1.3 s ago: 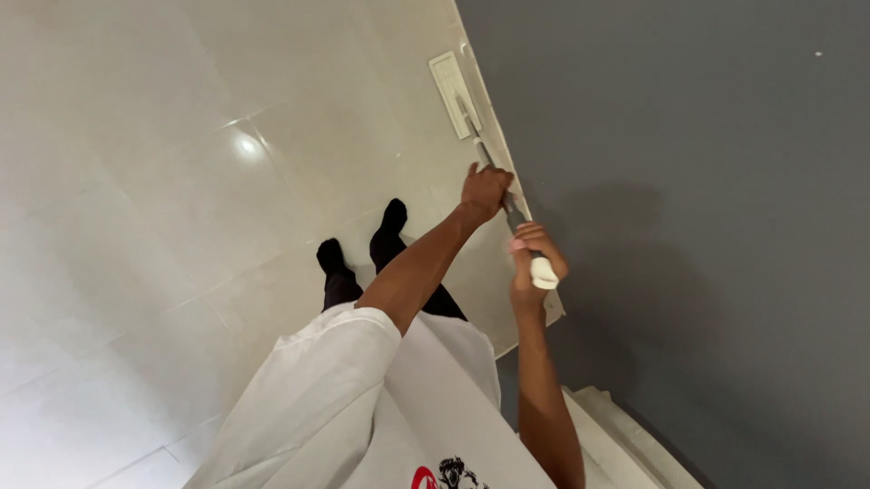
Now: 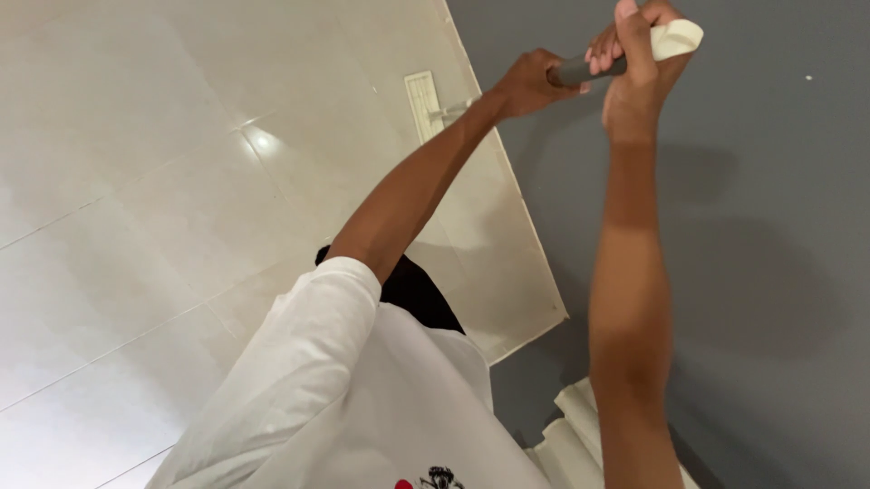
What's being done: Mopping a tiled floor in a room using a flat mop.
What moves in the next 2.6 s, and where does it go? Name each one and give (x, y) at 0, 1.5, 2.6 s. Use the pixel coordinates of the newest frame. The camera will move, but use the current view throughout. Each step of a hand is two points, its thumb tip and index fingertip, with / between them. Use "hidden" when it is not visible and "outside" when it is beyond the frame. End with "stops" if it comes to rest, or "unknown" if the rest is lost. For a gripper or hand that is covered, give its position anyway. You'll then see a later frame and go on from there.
flat mop with grey and white handle: (465, 106) (270, 253) (105, 377)
left hand: (584, 94)/(546, 93) (368, 233)/(369, 236) (223, 345)/(192, 360)
right hand: (620, 9)/(623, 54) (347, 249)/(369, 271) (114, 454)/(142, 457)

